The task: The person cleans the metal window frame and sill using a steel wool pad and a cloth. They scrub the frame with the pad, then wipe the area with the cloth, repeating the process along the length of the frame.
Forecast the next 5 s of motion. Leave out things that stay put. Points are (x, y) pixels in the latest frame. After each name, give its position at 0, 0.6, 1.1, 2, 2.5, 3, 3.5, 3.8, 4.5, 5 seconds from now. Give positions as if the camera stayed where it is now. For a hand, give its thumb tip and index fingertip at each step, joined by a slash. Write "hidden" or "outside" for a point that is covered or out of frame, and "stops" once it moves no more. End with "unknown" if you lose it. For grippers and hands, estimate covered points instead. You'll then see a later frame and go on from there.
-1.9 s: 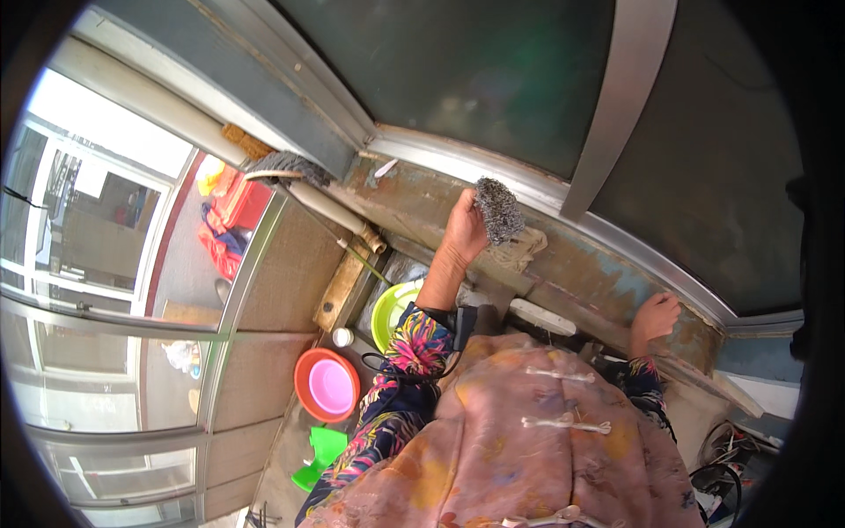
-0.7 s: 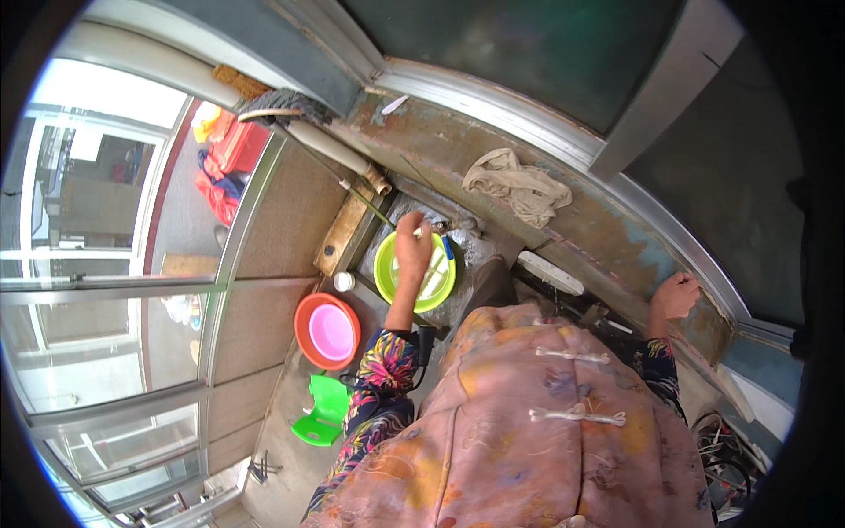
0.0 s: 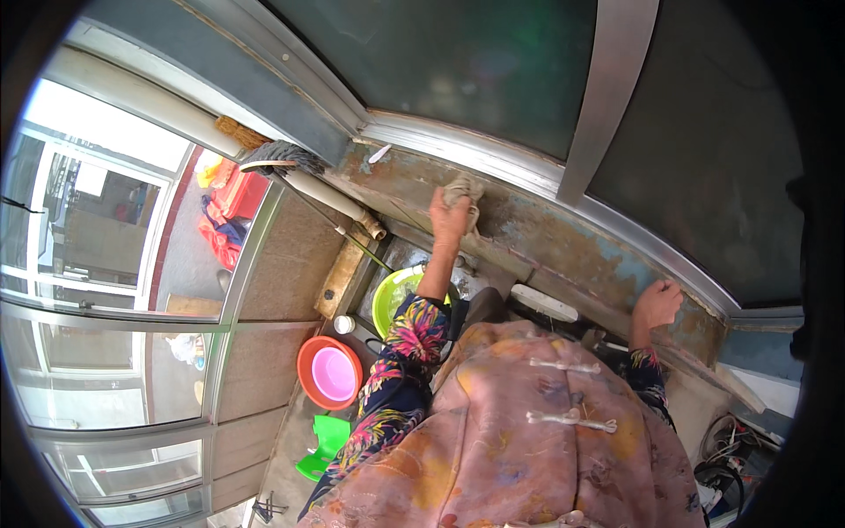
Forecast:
beige cloth: (463, 198) (395, 146) (285, 132) (366, 97) (466, 103) (369, 96) (530, 126) (550, 176) (500, 168) (519, 162)
left hand: (469, 198)/(460, 188) (378, 147)/(385, 138) (302, 146)/(312, 133) (373, 116)/(363, 124) (487, 155)/(479, 152) (368, 113)/(361, 119) (527, 159)/(512, 149) (547, 186)/(544, 178) (530, 171)/(532, 154) (541, 189)/(552, 184)
right hand: (664, 283)/(670, 283) (664, 285)/(668, 285) (668, 289)/(672, 288) (660, 289)/(667, 294) (661, 287)/(668, 292) (658, 288)/(667, 293) (655, 284)/(661, 287) (656, 283)/(659, 284) (660, 314)/(661, 313) (657, 339)/(656, 339)

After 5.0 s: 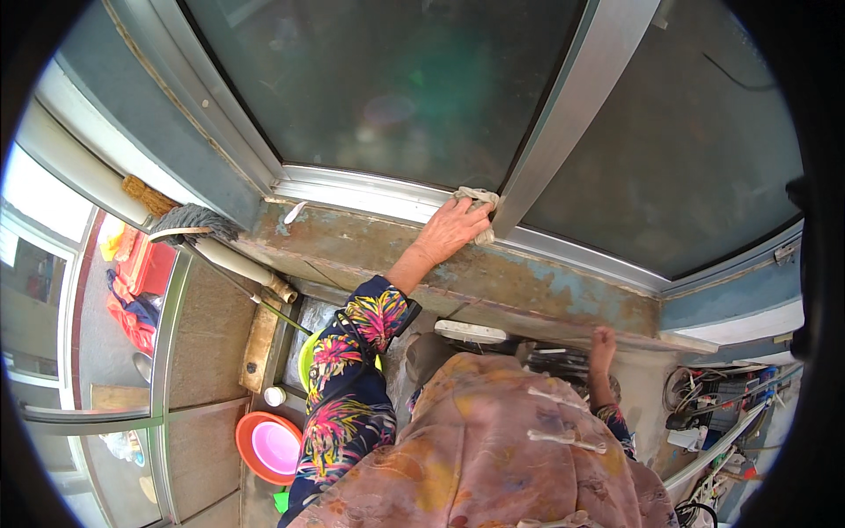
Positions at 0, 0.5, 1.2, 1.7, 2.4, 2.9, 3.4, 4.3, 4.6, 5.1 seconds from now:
beige cloth: (478, 209) (460, 207) (396, 192) (378, 191) (453, 222) (464, 227) (460, 227) (350, 208) (317, 202) (276, 202)
left hand: (471, 228)/(481, 221) (458, 231)/(470, 220) (409, 211)/(414, 196) (382, 207)/(389, 195) (461, 245)/(475, 221) (471, 248)/(486, 227) (472, 241)/(482, 228) (353, 222)/(362, 206) (315, 215)/(322, 201) (277, 215)/(277, 197)
right hand: (597, 331)/(596, 332) (593, 349)/(594, 347) (590, 348)/(589, 346) (581, 339)/(579, 339) (568, 335)/(566, 336) (548, 337)/(547, 337) (545, 333)/(542, 335) (521, 354)/(519, 358) (520, 359)/(518, 363) (516, 364)/(515, 367)

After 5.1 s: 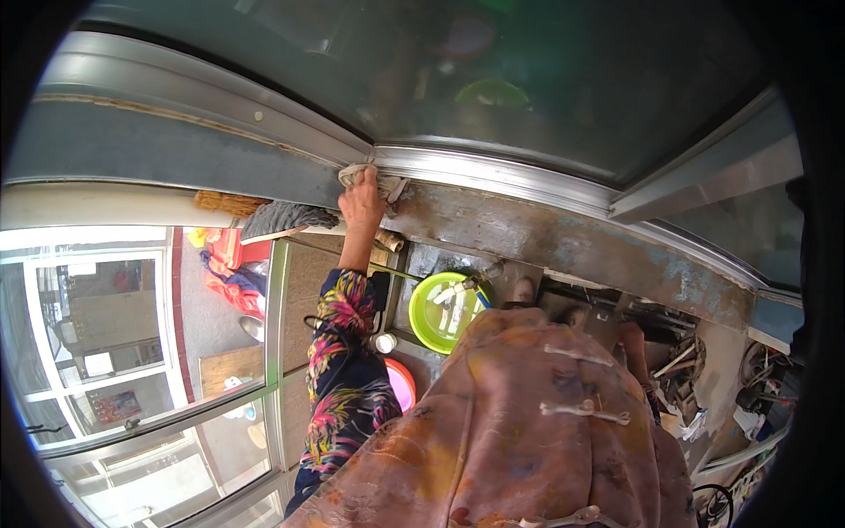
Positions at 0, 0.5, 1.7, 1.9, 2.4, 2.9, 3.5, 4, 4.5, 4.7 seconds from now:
beige cloth: (372, 181) (348, 216) (386, 175) (384, 174) (393, 192) (363, 209) (391, 171) (399, 174) (428, 244) (389, 221)
left hand: (377, 194)/(373, 176) (337, 208)/(339, 199) (389, 170)/(370, 159) (387, 169)/(370, 159) (398, 195)/(397, 178) (359, 199)/(364, 194) (394, 170)/(371, 155) (400, 176)/(384, 159) (433, 239)/(438, 224) (390, 214)/(390, 209)

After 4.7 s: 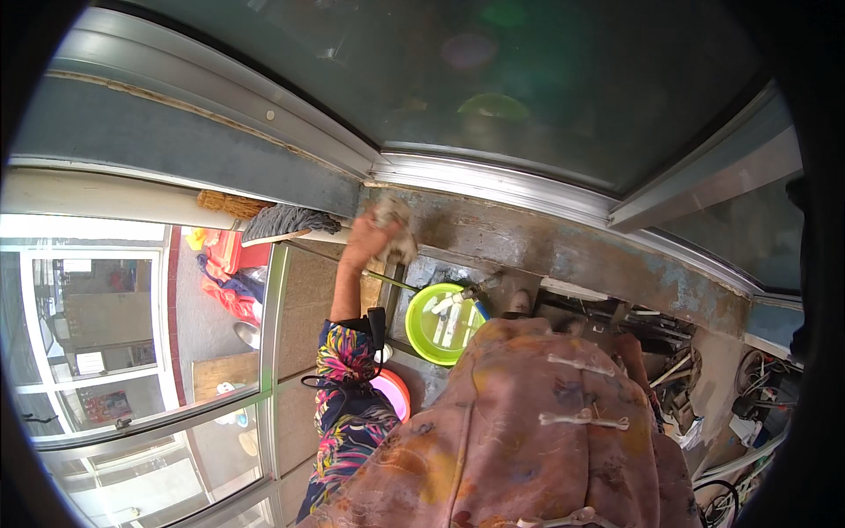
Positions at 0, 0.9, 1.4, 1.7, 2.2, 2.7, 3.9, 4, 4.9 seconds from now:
beige cloth: (393, 227) (390, 171) (397, 167) (462, 179) (542, 251) (577, 212) (546, 196) (544, 194) (465, 255)
left hand: (395, 221)/(394, 215) (397, 174)/(373, 164) (408, 172)/(385, 160) (471, 188)/(450, 171) (539, 254)/(542, 238) (580, 220)/(580, 196) (551, 210)/(540, 178) (551, 207)/(537, 178) (460, 271)/(450, 244)
right hand: (617, 340)/(615, 343) (617, 346)/(618, 353) (618, 344)/(618, 346) (619, 344)/(621, 348) (627, 336)/(626, 337) (619, 371)/(620, 371) (654, 397)/(655, 395) (655, 392)/(657, 390) (638, 349)/(635, 347)

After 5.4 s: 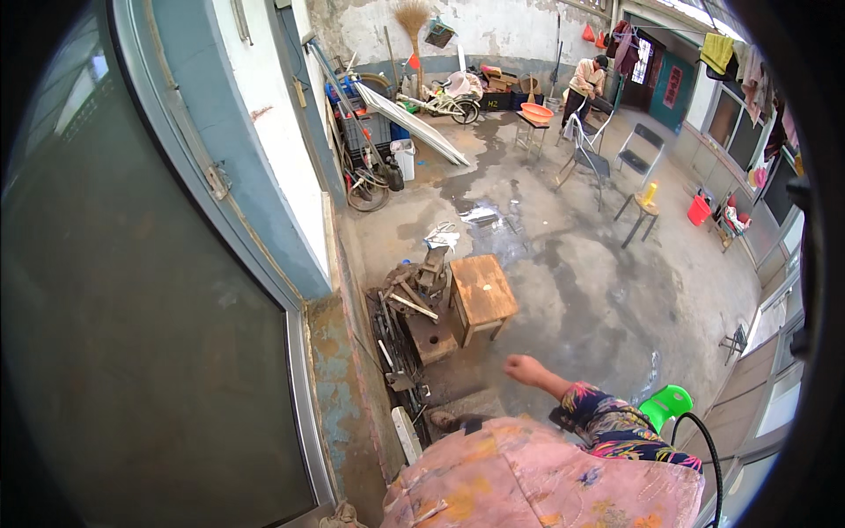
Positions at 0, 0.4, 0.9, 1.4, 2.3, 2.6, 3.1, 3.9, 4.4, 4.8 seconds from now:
beige cloth: (343, 516) (335, 521) outside outside outside outside outside outside outside outside
left hand: (349, 506)/(337, 508) (345, 516)/(323, 518) outside outside outside outside outside outside outside unknown
right hand: (505, 370)/(506, 371) (463, 394)/(463, 391) (418, 459)/(416, 459) (408, 493)/(411, 492) (400, 491)/(403, 490) (400, 492)/(404, 490) (397, 491)/(400, 490) (403, 484)/(406, 482) (398, 485)/(401, 483) (402, 473)/(405, 473)

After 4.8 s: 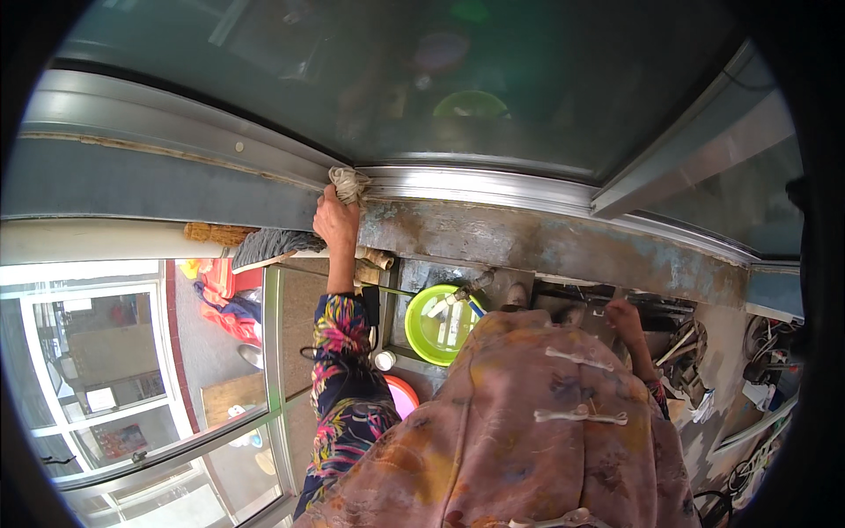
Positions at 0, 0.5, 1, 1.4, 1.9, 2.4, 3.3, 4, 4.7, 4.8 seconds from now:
beige cloth: (347, 185) (363, 181) (427, 179) (518, 235) (542, 197) (360, 269) (391, 188) (417, 196) (419, 184) (421, 186)
left hand: (346, 196)/(336, 191) (372, 190)/(356, 178) (433, 190)/(416, 178) (524, 235)/(522, 224) (517, 205)/(521, 183) (353, 274)/(342, 278) (386, 199)/(377, 177) (419, 202)/(419, 193) (419, 197)/(404, 178) (425, 195)/(409, 172)
right hand: (609, 309)/(607, 311) (610, 310)/(609, 313) (607, 300)/(606, 302) (611, 308)/(610, 310) (611, 309)/(609, 312) (603, 311)/(602, 315) (611, 323)/(610, 330) (603, 316)/(605, 318) stops

